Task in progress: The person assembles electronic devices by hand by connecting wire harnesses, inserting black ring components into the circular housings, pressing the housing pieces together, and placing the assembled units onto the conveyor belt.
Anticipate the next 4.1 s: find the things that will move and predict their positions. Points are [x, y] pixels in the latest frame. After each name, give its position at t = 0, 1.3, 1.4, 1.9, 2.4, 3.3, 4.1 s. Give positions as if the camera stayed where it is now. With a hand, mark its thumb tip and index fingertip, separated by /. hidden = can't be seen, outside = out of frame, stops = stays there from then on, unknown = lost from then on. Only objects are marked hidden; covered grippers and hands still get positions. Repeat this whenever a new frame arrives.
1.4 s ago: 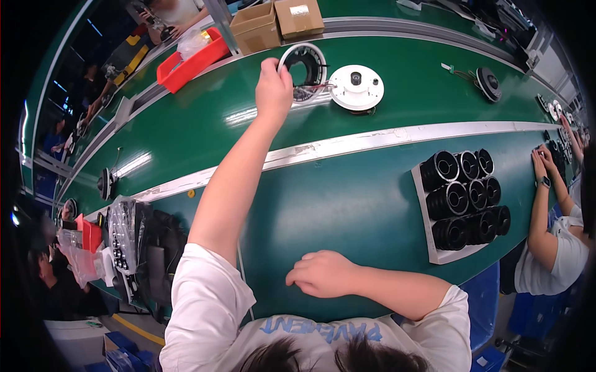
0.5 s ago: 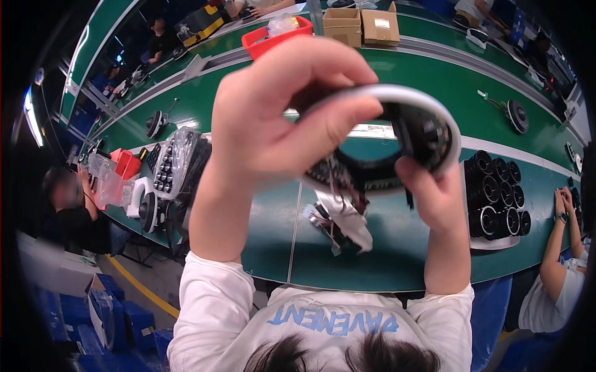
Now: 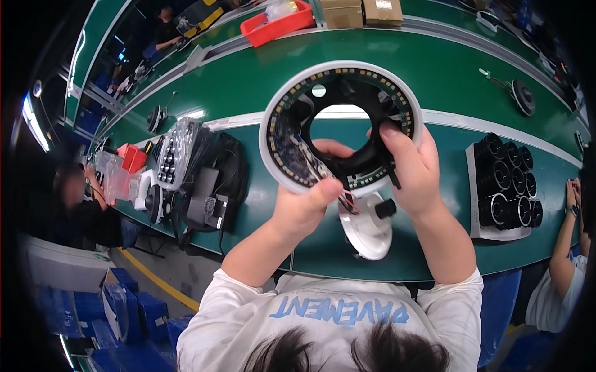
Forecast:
round LED ring housing: [341, 128] [295, 147] [299, 147] [307, 141] [313, 142] [318, 149] [323, 150]
white base plate with motor: [366, 223] [342, 211] [339, 214] [344, 211] [346, 216] [363, 210] [365, 211]
left hand: [336, 189]/[342, 149] [314, 188]/[295, 162] [313, 185]/[297, 160] [319, 181]/[301, 159] [325, 186]/[305, 159] [311, 186]/[305, 160] [319, 186]/[316, 163]
right hand: [388, 127]/[370, 114] [339, 200]/[335, 192] [341, 202]/[334, 195] [346, 190]/[343, 185] [346, 189]/[348, 187] [524, 222]/[536, 188] [523, 230]/[533, 192]

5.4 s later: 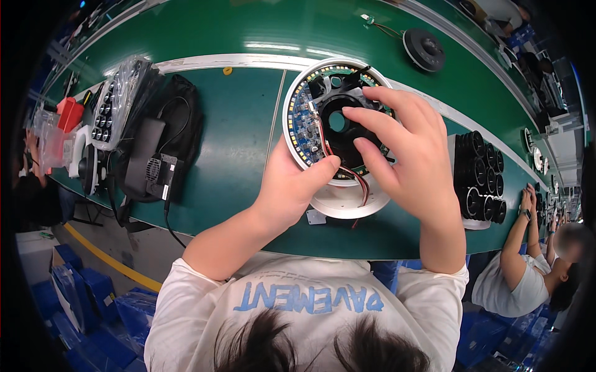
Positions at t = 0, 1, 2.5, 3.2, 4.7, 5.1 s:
round LED ring housing: [337, 121] [344, 133] [374, 179] [379, 187] stops
white base plate with motor: [349, 197] [410, 187] [416, 213] [409, 209] [409, 197] [411, 201]
black ring insert: [345, 123] [347, 136] [382, 171] hidden hidden hidden
left hand: [334, 160]/[332, 119] [341, 193]/[330, 159] [366, 221]/[353, 176] [373, 235]/[366, 169] [369, 247]/[366, 168] [365, 248]/[365, 170]
right hand: [372, 144]/[365, 118] [395, 201]/[386, 186] [431, 219]/[420, 180] [434, 209]/[427, 182] [440, 208]/[428, 177] [420, 207]/[432, 176]

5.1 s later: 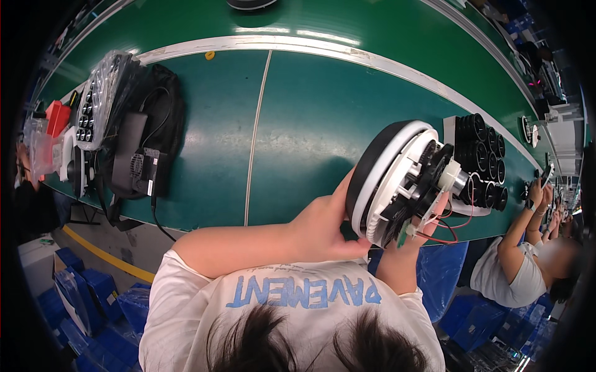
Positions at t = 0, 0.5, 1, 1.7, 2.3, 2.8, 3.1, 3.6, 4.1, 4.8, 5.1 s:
round LED ring housing: [382, 175] [374, 157] [346, 158] [431, 138] [434, 142] [409, 164] [426, 148] [410, 165] outside outside outside
white base plate with motor: [412, 188] [406, 179] [402, 187] [411, 196] [407, 190] [393, 211] [397, 206] [393, 218] [468, 34] outside outside
left hand: [363, 239]/[362, 155] [371, 207]/[371, 158] [358, 171]/[371, 160] [350, 187]/[366, 173] [357, 193]/[354, 157] [348, 213]/[352, 160] [338, 177]/[359, 162] [356, 217]/[359, 172] [353, 39]/[336, 16] [288, 10]/outside [339, 49]/[332, 18]
right hand: [422, 195]/[434, 160] [422, 192]/[434, 153] [443, 203]/[431, 163] [413, 194]/[395, 162] [428, 209]/[425, 169] [427, 236]/[416, 185] [437, 223]/[411, 191] [432, 211]/[417, 187] [503, 358]/[511, 346] unknown

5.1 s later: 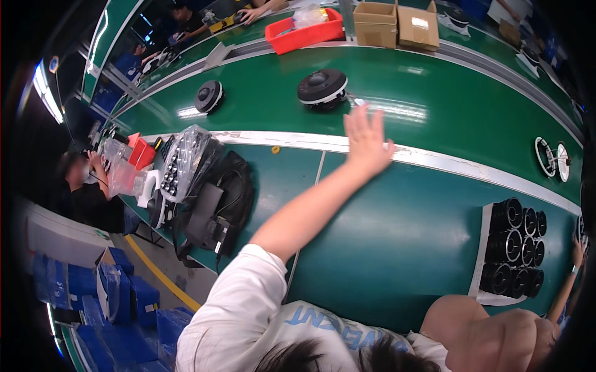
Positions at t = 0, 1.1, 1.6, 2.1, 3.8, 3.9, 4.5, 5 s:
left hand: [386, 141]/[375, 111] [398, 156]/[387, 126] unknown

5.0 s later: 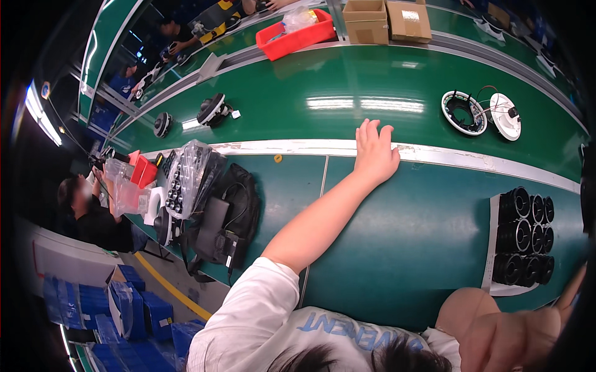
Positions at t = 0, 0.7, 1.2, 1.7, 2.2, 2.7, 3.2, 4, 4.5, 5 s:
round LED ring housing: [464, 113] [464, 113] [464, 113] [464, 113] [409, 120] [392, 95] [375, 31] [348, 319] [277, 328] [240, 265]
white base plate with motor: [505, 116] [505, 116] [505, 116] [505, 116] [505, 116] [505, 116] [314, 163] [333, 300] [345, 287] [348, 272]
left hand: [391, 149]/[386, 128] [393, 149]/[388, 128] [393, 150]/[387, 128] [391, 147]/[385, 125] [398, 121]/[375, 113] [364, 88]/[347, 81] [363, 5]/outside [344, 218]/[377, 169] [331, 245]/[343, 216] [296, 243]/[299, 213]

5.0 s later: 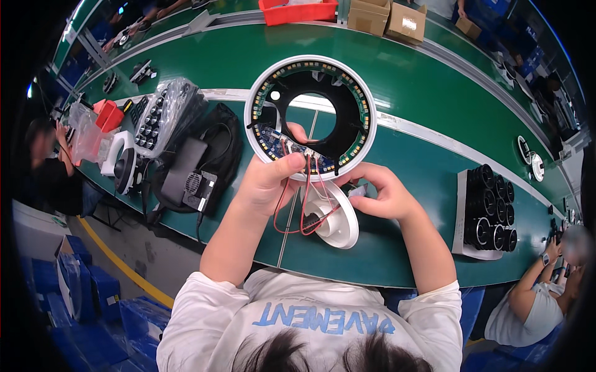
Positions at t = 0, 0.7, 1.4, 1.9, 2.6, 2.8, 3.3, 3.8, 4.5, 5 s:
round LED ring housing: [310, 117] [274, 107] [316, 94] [335, 102] [332, 113] [338, 112] [352, 127] [357, 123] [295, 115] [260, 118]
white base plate with motor: [331, 214] [331, 197] [341, 197] [341, 197] [341, 197] [341, 197] [341, 197] [341, 197] [342, 197] [337, 203]
black ring insert: hidden hidden hidden hidden hidden hidden [507, 226] [501, 239] [450, 176] [302, 130]
left hand: [304, 160]/[305, 138] [312, 164]/[290, 135] [325, 179]/[296, 158] [331, 188]/[313, 159] [335, 187]/[319, 156] [327, 183]/[307, 153] [297, 165]/[279, 130] [303, 170]/[286, 136] [324, 178]/[304, 141] [328, 171]/[319, 137]
right hand: [354, 200]/[341, 183] [382, 197]/[366, 188] [332, 208]/[334, 195] [363, 188]/[362, 179] [356, 181]/[359, 174] [353, 184]/[355, 178] [448, 193]/[453, 179] [496, 238]/[513, 230] [434, 197]/[458, 153] [333, 157]/[331, 136]

